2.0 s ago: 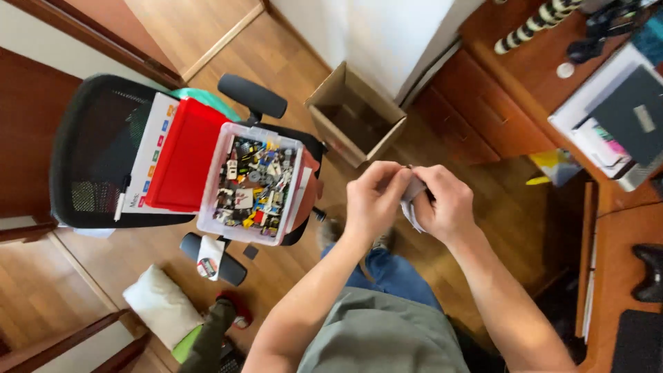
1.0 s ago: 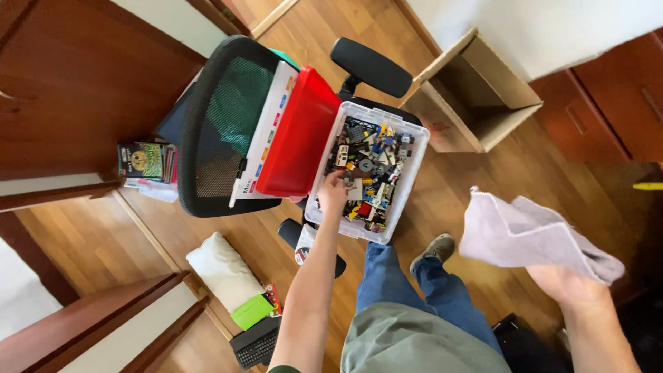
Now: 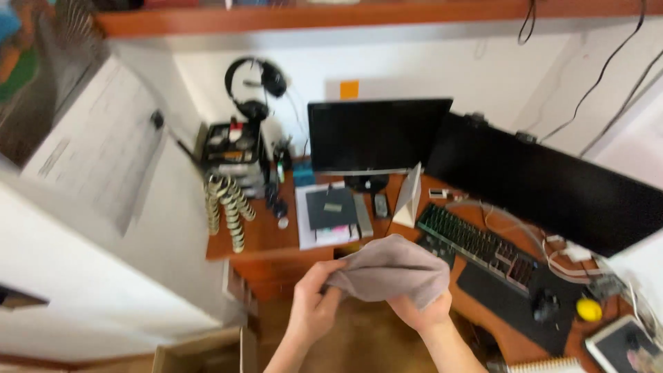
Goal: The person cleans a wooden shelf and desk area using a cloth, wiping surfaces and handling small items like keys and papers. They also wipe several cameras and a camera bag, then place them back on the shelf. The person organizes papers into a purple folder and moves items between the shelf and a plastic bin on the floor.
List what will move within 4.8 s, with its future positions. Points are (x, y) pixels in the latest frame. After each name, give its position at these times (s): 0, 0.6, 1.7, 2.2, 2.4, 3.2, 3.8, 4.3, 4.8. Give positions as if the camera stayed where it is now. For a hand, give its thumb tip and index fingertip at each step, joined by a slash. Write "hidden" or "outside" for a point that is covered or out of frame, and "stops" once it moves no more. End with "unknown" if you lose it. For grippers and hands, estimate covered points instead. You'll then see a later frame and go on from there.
gray cleaning cloth: (394, 271) (414, 179) (458, 108) (448, 118) (449, 126) (408, 183) (416, 226) hidden hidden
small clear plastic case: (381, 205) (381, 205) (381, 205) (381, 205) (381, 205) (381, 205) (381, 205) (343, 188) (323, 200)
left hand: (334, 286)/(345, 264) (383, 46)/(386, 49) outside outside outside (330, 158)/(331, 164) (346, 177)/(350, 181) (303, 203)/(307, 205) (301, 210)/(303, 212)
right hand: (406, 271)/(377, 246) (426, 163)/(422, 149) (470, 85)/(456, 100) (457, 110)/(454, 106) (457, 115)/(453, 111) (421, 169)/(413, 161) (382, 214)/(388, 213) (346, 198)/(349, 188) (332, 208)/(325, 200)

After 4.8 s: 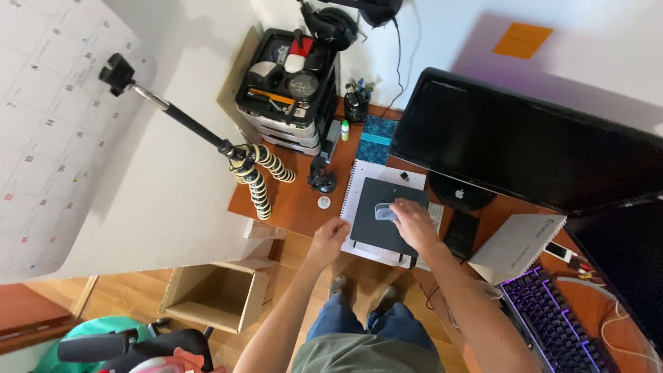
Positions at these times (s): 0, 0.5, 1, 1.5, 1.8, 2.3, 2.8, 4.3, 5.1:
small clear plastic case: (386, 212) (391, 215) (391, 214) (391, 214) (388, 214) (398, 225) stops
left hand: (348, 226)/(351, 228) (382, 210)/(384, 211) (377, 205)/(381, 206) (376, 208)/(378, 204) (371, 203)/(374, 200) (578, 189)/(582, 184) outside unknown
right hand: (394, 221)/(390, 206) (401, 223)/(398, 221) (402, 222)/(400, 222) (404, 220)/(400, 220) (406, 227)/(402, 210) (572, 256)/(583, 242) outside outside unknown

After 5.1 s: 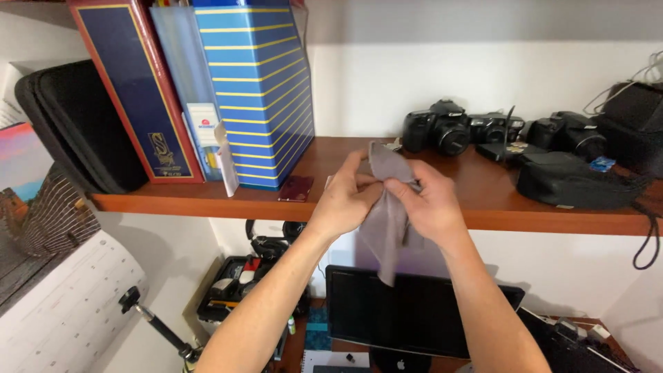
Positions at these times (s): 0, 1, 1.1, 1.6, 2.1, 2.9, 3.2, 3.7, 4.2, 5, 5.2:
gray cleaning cloth: (385, 207) (259, 337) outside outside outside outside outside outside outside (465, 228) (448, 205)
left hand: (382, 191)/(378, 157) (247, 352)/(231, 314) outside/(182, 372) outside outside outside outside outside (402, 344)/(411, 347) (385, 132)/(386, 140) (388, 145)/(386, 145)
right hand: (389, 181)/(394, 169) (249, 345)/(246, 334) outside/(214, 372) outside outside outside outside outside (499, 326)/(496, 332) (451, 174)/(440, 166) (452, 172)/(445, 165)

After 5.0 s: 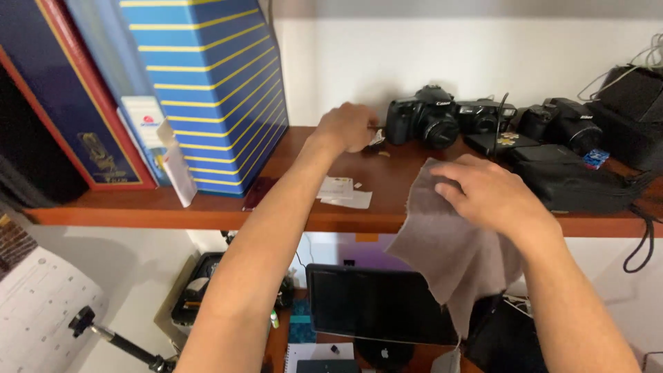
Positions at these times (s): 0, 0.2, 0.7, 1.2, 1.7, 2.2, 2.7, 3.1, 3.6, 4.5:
gray cleaning cloth: (456, 243) (441, 216) (441, 230) stops
white and black Lego model: (375, 137) (378, 138) (333, 118) (316, 157) stops
small gray toy figure: hidden hidden (360, 139) (360, 139) (358, 137) (338, 102) (337, 95) (314, 132) (320, 161) (428, 173)
tiny gold toy piece: (384, 153) (384, 153) (379, 147) (373, 140) (359, 129) (343, 117) (325, 103) (323, 112) hidden hidden
left hand: (365, 132)/(367, 140) (369, 144)/(367, 144) (322, 122)/(332, 111) (329, 146)/(333, 131) (323, 127)/(332, 122) (326, 121)/(334, 114) (323, 104)/(321, 81) (319, 111)/(321, 100) (343, 131)/(347, 125) (411, 187)/(416, 187)
right hand: (441, 186)/(429, 173) (443, 186)/(435, 175) (385, 152)/(385, 149) (378, 133)/(376, 130) (361, 137)/(353, 127) (341, 122)/(347, 94) (331, 109)/(341, 89) (349, 130)/(347, 130) (378, 151)/(378, 153) (439, 184)/(440, 188)

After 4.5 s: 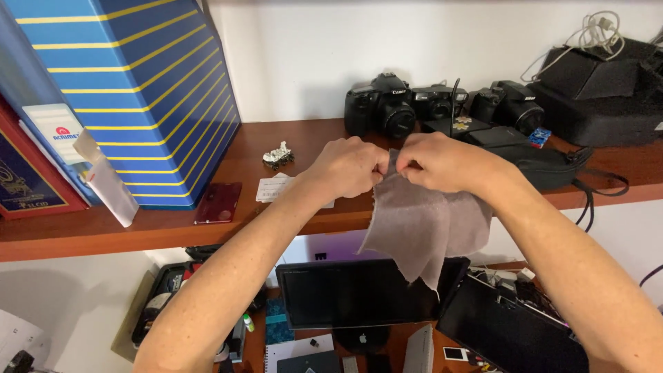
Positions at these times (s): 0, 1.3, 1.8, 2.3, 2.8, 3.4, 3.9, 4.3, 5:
white and black Lego model: (278, 156) (278, 156) (278, 156) (278, 156) (278, 156) (278, 156) (278, 156) (278, 156) (292, 149)
small gray toy figure: (393, 162) (395, 167) (393, 169) (393, 158) (392, 145) (397, 170) (427, 155) (407, 174) (349, 139)
left hand: (378, 177)/(382, 177) (387, 182)/(394, 180) (385, 182)/(391, 165) (349, 129)/(367, 122) (384, 135)/(399, 96) (387, 194)/(390, 195) (388, 192)/(386, 194) (387, 193)/(387, 194) (276, 127)/(287, 115)
right hand: (404, 172)/(406, 176) (400, 183)/(398, 178) (402, 185)/(399, 182) (364, 174)/(357, 173) (391, 147)/(394, 134) (406, 177)/(402, 173) (421, 161)/(424, 150) (420, 161)/(410, 153) (353, 145)/(349, 137)

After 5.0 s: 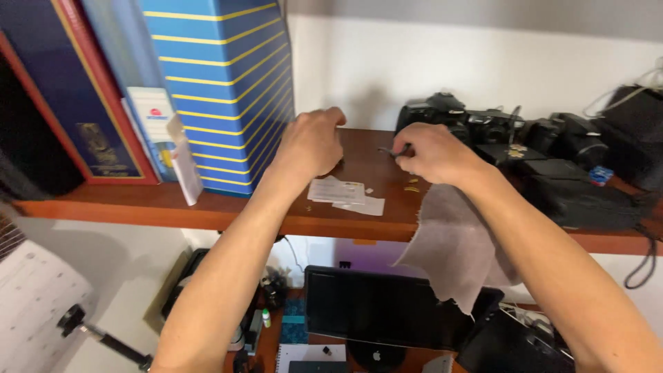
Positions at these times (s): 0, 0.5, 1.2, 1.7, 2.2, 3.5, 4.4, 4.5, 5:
gray cleaning cloth: (456, 243) (462, 233) (442, 259) (396, 314) (347, 351) (356, 351) (351, 359) (356, 350) (358, 358)
white and black Lego model: (343, 154) (353, 151) (452, 196) (399, 255) (354, 282) (331, 291) (335, 277) (336, 279) (349, 284)
small gray toy figure: (398, 152) (381, 160) stops
left hand: (330, 133)/(341, 122) (351, 159)/(352, 129) (447, 177)/(459, 154) (394, 238)/(420, 215) (345, 257)/(369, 228) (338, 299)/(331, 273) (351, 288)/(330, 276) (345, 282)/(326, 280) (344, 294)/(328, 283)
right hand: (402, 159)/(397, 151) (451, 173)/(458, 169) (469, 208)/(471, 190) (406, 237)/(412, 233) (365, 260)/(368, 252) (379, 279)/(376, 273) (354, 290)/(365, 277) (366, 291)/(369, 280) (388, 275)/(388, 269)

